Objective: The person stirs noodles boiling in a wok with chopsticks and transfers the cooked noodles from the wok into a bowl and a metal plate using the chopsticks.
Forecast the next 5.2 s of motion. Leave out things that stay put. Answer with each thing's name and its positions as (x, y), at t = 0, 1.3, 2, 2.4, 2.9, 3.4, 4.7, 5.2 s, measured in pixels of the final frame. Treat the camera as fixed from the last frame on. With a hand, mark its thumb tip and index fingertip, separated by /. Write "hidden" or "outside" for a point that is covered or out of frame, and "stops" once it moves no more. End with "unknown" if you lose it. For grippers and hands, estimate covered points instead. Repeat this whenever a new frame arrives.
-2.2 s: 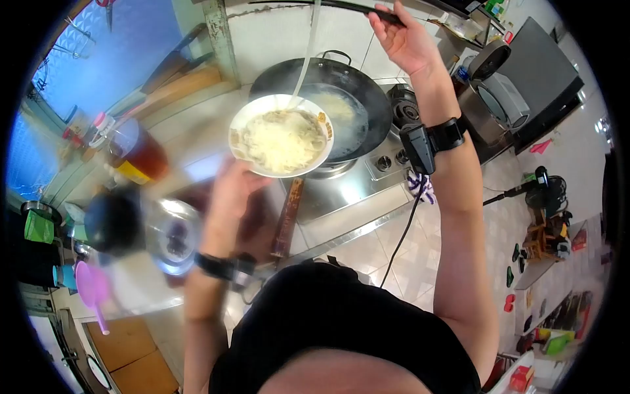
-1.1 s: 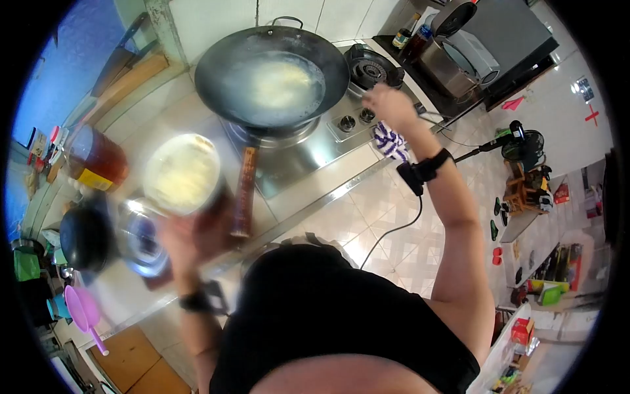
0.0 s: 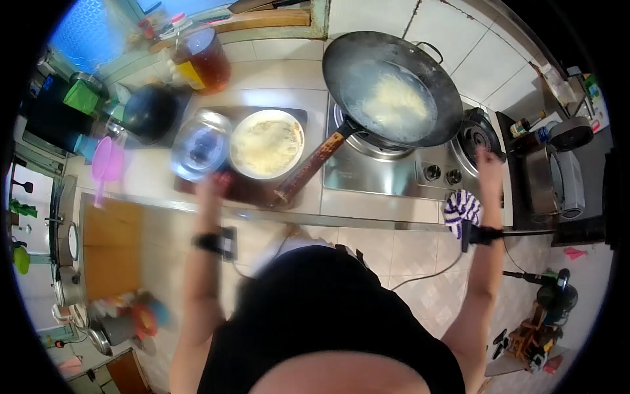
deep stainless steel plate: (202, 146) (197, 111) (220, 76) (263, 63) (312, 60) (321, 58) (340, 59) (320, 54)
pair of black chopsticks: (479, 146) (425, 81) (395, 71) (434, 53) (521, 53) (567, 56) (390, 20) (449, 106)
bunch of pale cooked noodles: (396, 100) (394, 91) (363, 74) (381, 63) (419, 66) (437, 59) (322, 50) (304, 58)
left hand: (210, 168)/(213, 169) (176, 154)/(173, 148) (186, 120)/(183, 109) (215, 94)/(217, 83) (265, 78)/(265, 60) (277, 76)/(274, 58) (300, 73)/(298, 54) (279, 73)/(274, 55)
right hand: (480, 147)/(481, 155) (427, 76)/(426, 78) (414, 80)/(409, 80) (458, 68)/(451, 68) (539, 66)/(531, 61) unknown

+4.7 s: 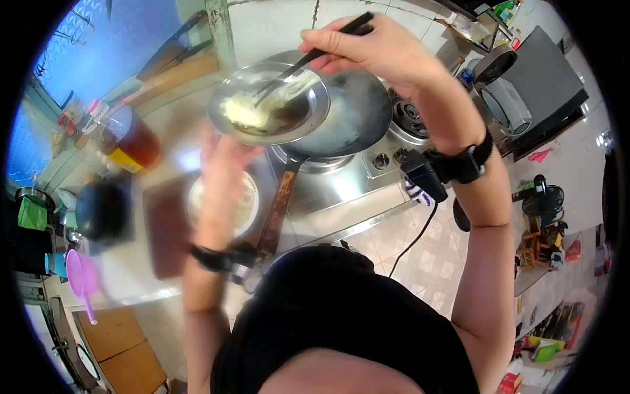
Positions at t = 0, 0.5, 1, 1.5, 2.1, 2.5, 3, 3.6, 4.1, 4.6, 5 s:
deep stainless steel plate: (269, 103) (246, 105) (235, 107) (229, 113) (238, 120) (250, 114) (271, 105) (254, 103) (245, 102) (239, 104) (238, 107)
pair of black chopsticks: (313, 55) (379, 104) (325, 91) (308, 88) (335, 56) (390, 25) (397, 42) (407, 72) (320, 94) (312, 91) (329, 56)
bunch of pale cooked noodles: (254, 106) (233, 110) (223, 113) (215, 119) (225, 126) (237, 119) (259, 108) (250, 105) (242, 101) (236, 104) (234, 106)
left hand: (235, 131)/(226, 111) (216, 138)/(202, 119) (204, 142)/(192, 122) (198, 150)/(185, 129) (205, 154)/(196, 133) (216, 142)/(207, 124) (243, 126)/(234, 107) (225, 130)/(215, 114) (215, 135)/(206, 118) (209, 138)/(200, 118) (210, 140)/(200, 120)
right hand: (313, 27)/(311, 41) (384, 81)/(383, 95) (322, 89)/(321, 89) (329, 89)/(327, 90) (359, 65)/(353, 64) (403, 27)/(394, 26) outside (393, 69)/(387, 73) (314, 99)/(313, 96) (330, 91)/(327, 92) (356, 68)/(348, 67)

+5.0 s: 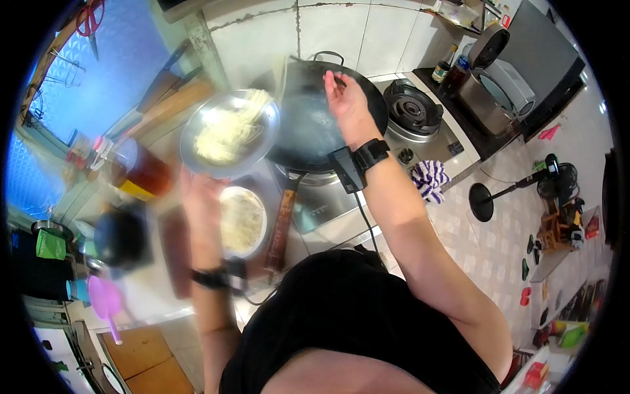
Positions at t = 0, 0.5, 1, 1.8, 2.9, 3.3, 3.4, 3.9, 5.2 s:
deep stainless steel plate: (229, 134) (249, 126) (263, 117) (246, 109) (235, 113) (238, 118) (243, 118) (263, 111) (272, 110)
pair of black chopsticks: (315, 67) (320, 56) (329, 36) (334, 108) (327, 93) (314, 65) (327, 52) (322, 40) (343, 16)
bunch of pale cooked noodles: (226, 134) (245, 128) (260, 117) (244, 109) (233, 113) (236, 118) (241, 118) (260, 110) (273, 108)
left hand: (207, 169)/(197, 151) (226, 157)/(216, 139) (234, 145)/(224, 128) (214, 144)/(205, 127) (206, 152)/(197, 133) (210, 151)/(202, 133) (215, 150)/(207, 133) (233, 138)/(228, 122) (237, 140)/(231, 122)
right hand: (344, 75)/(336, 76) outside (333, 18)/(331, 28) (327, 99)/(332, 107) (330, 81)/(324, 86) (343, 64)/(333, 67) (351, 52)/(340, 56) (343, 13)/(333, 23) (382, 12)/(360, 16)

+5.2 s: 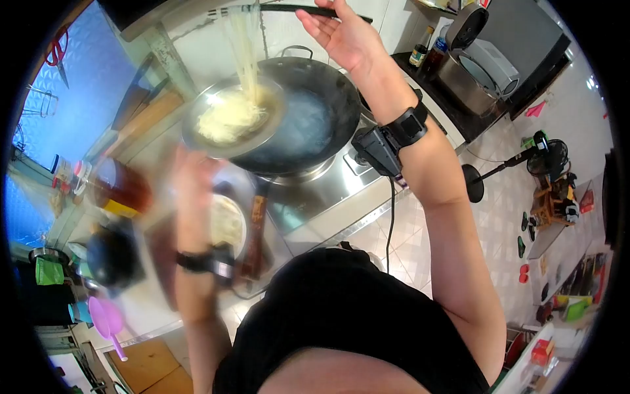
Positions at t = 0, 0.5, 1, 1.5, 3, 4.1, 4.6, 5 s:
deep stainless steel plate: (234, 116) (230, 117) (209, 119) (201, 121) (209, 133) (202, 137) (202, 138) (192, 140)
pair of black chopsticks: (295, 9) (265, 54) (306, 73) (308, 106) (276, 58) (287, 76) (348, 86) (300, 101)
bunch of pale cooked noodles: (231, 115) (224, 119) (208, 117) (199, 119) (208, 132) (202, 135) (201, 136) (190, 137)
left hand: (202, 152)/(195, 133) (201, 148)/(196, 132) (183, 154)/(176, 138) (174, 159)/(168, 142) (186, 170)/(178, 152) (181, 176)/(172, 161) (177, 178)/(168, 161) (171, 185)/(160, 168)
right hand: outside/(314, 6) (252, 33)/(265, 48) (298, 56)/(303, 67) (301, 94)/(306, 102) (290, 73)/(278, 65) (271, 77)/(281, 79) (331, 89)/(338, 98) (297, 105)/(300, 105)

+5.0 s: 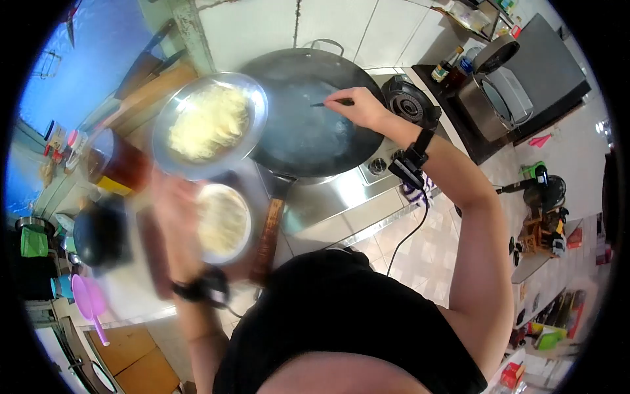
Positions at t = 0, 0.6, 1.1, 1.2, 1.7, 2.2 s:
deep stainless steel plate: (210, 126) (212, 129) (244, 122) (246, 122) (227, 125) (224, 126)
pair of black chopsticks: (333, 102) (328, 77) (333, 85) (334, 80) (338, 76) (395, 99)
bunch of pale cooked noodles: (208, 122) (212, 127) (241, 122) (242, 122) (227, 124) (223, 123)
left hand: (180, 176)/(168, 153) (185, 172)/(174, 150) (211, 160)/(202, 139) (213, 160)/(204, 138) (197, 167)/(186, 144) (193, 170)/(181, 149)
right hand: (330, 107)/(332, 106) (331, 85)/(326, 78) (338, 83)/(330, 78) (352, 67)/(339, 72) (324, 73)/(327, 76) (378, 98)/(378, 104)

